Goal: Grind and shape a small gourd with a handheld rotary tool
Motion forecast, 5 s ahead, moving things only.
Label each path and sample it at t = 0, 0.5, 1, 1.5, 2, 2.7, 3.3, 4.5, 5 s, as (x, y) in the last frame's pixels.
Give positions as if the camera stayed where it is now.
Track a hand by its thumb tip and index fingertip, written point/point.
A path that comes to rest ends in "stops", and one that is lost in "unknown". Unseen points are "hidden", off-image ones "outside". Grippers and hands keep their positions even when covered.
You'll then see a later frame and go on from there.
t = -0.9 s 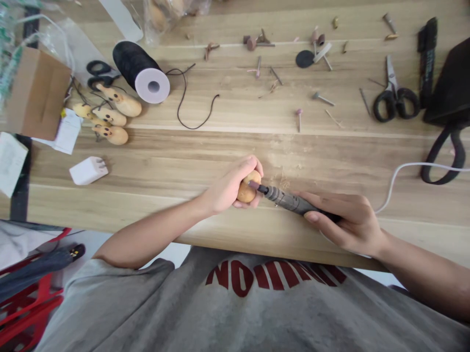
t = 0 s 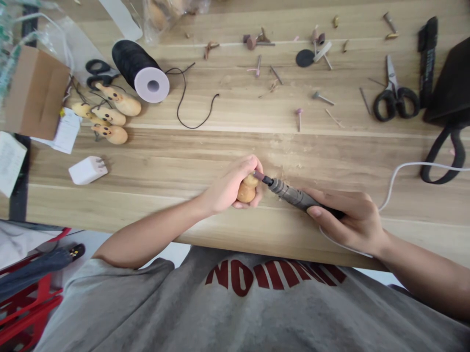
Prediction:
grey handheld rotary tool: (301, 199) (296, 203) (301, 199) (300, 201) (299, 202) (294, 206) (302, 200) (295, 206) (294, 207)
left hand: (262, 156)/(259, 178) (260, 154)/(258, 177) (263, 156)/(259, 178) (265, 158)/(259, 180) (262, 158)/(257, 180) (259, 154)/(256, 178) (260, 153)/(261, 178) (258, 165)/(257, 185) (257, 164)/(256, 184)

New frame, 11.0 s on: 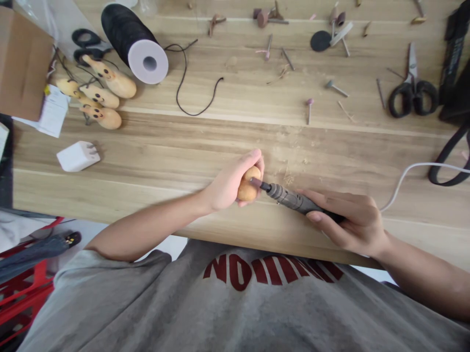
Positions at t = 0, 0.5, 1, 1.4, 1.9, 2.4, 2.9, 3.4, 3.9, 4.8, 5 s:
grey handheld rotary tool: (298, 202) (302, 198) (306, 197) (304, 197) (302, 198) stops
left hand: (265, 142)/(258, 177) (266, 142)/(258, 177) (264, 144)/(261, 176) (266, 144)/(267, 173) (266, 148)/(263, 176) (266, 146)/(263, 177) (265, 147)/(261, 177) stops

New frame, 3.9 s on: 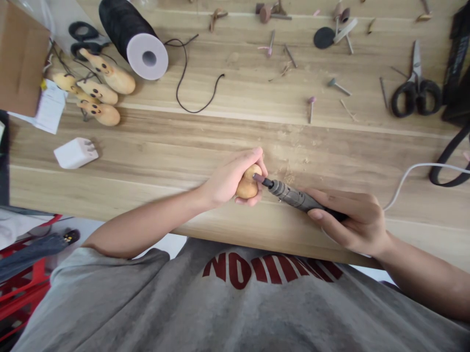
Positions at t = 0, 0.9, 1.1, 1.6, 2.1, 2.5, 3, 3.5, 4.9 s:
grey handheld rotary tool: (300, 199) (301, 199) (300, 199) (310, 190) (304, 197) (297, 201) (300, 198) stops
left hand: (266, 145)/(261, 175) (269, 142)/(260, 173) (269, 142)/(260, 173) (270, 138)/(266, 168) (267, 150)/(262, 169) (262, 163)/(260, 157) (263, 164)/(261, 159) (262, 164)/(260, 159) (268, 150)/(261, 177)
right hand: (309, 210)/(290, 193) (307, 210)/(292, 194) (308, 211)/(290, 195) (314, 202)/(297, 186) (310, 205)/(293, 191) (307, 210)/(290, 193) stops

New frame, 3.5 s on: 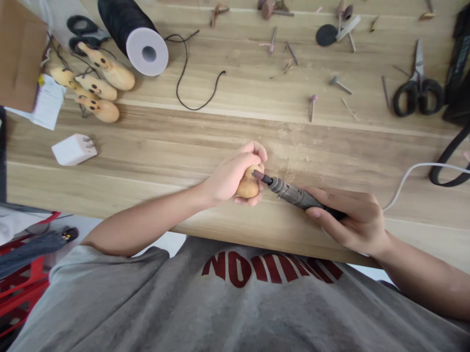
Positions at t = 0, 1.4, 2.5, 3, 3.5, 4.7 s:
left hand: (262, 162)/(261, 157) (269, 148)/(261, 175) (270, 144)/(261, 175) (268, 144)/(261, 174) stops

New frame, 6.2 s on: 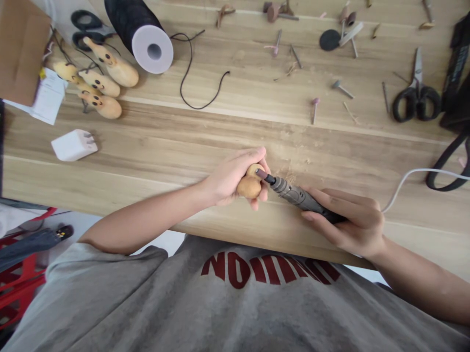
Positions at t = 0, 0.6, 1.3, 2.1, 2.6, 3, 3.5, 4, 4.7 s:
grey handheld rotary tool: (301, 198) (300, 200) (299, 200) (298, 201) (299, 201) (303, 197) (302, 198) (299, 200) (312, 190)
left hand: (268, 148)/(264, 170) (268, 148)/(264, 170) (270, 148)/(265, 170) (269, 149)/(266, 173) (269, 149)/(264, 173) (268, 151)/(263, 173) (267, 153)/(261, 172) (268, 155)/(261, 173) (266, 129)/(269, 170)
right hand: (304, 211)/(295, 191) (304, 210)/(294, 193) (305, 210)/(294, 193) (303, 212)/(294, 194) (305, 212)/(294, 192) (306, 210)/(295, 191) (304, 211)/(294, 192) (303, 212)/(294, 193) (312, 204)/(300, 184)

